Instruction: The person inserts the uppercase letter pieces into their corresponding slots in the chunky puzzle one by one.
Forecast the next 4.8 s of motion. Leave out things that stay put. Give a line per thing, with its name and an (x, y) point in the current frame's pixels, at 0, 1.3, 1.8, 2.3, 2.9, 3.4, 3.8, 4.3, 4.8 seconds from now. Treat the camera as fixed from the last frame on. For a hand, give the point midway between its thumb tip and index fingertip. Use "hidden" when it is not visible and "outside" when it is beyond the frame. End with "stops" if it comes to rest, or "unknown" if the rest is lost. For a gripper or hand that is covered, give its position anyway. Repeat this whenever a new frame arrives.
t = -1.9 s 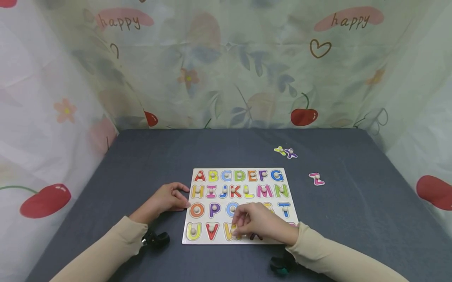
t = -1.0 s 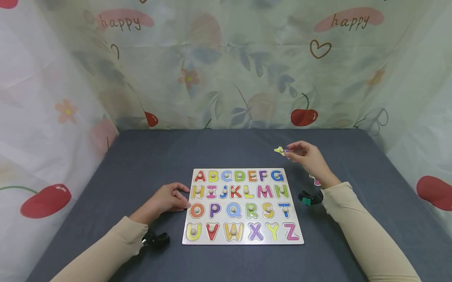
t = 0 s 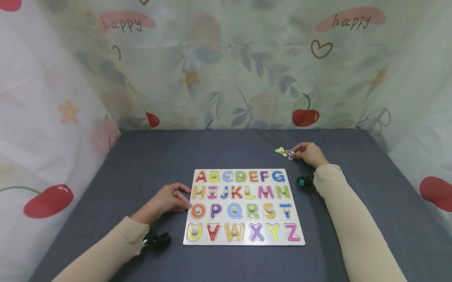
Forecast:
purple letter X puzzle piece: (292, 154) (256, 203) (257, 232) stops
right hand: (290, 153) (255, 202) (255, 228) (255, 229) (255, 229) (254, 229) (263, 186) (278, 145) (280, 151)

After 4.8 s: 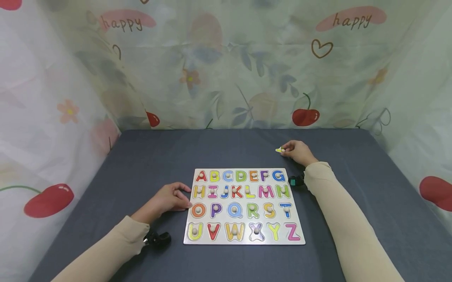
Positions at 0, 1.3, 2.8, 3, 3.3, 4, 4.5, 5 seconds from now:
yellow letter Y puzzle piece: (281, 150) (277, 204) (274, 231) stops
right hand: (280, 150) (276, 201) (272, 228) (276, 217) (294, 183) (318, 166) (314, 177) (315, 177)

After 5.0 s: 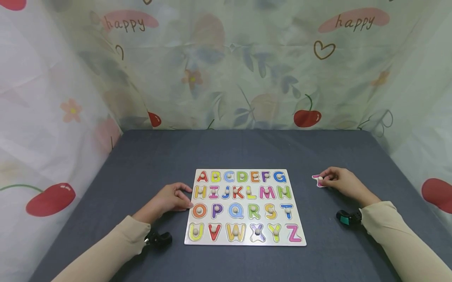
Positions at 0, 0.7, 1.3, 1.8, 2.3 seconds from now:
pink letter Z puzzle piece: (320, 181) (302, 201) (294, 231) stops
right hand: (316, 179) (299, 198) (292, 227) (290, 229) (289, 229)

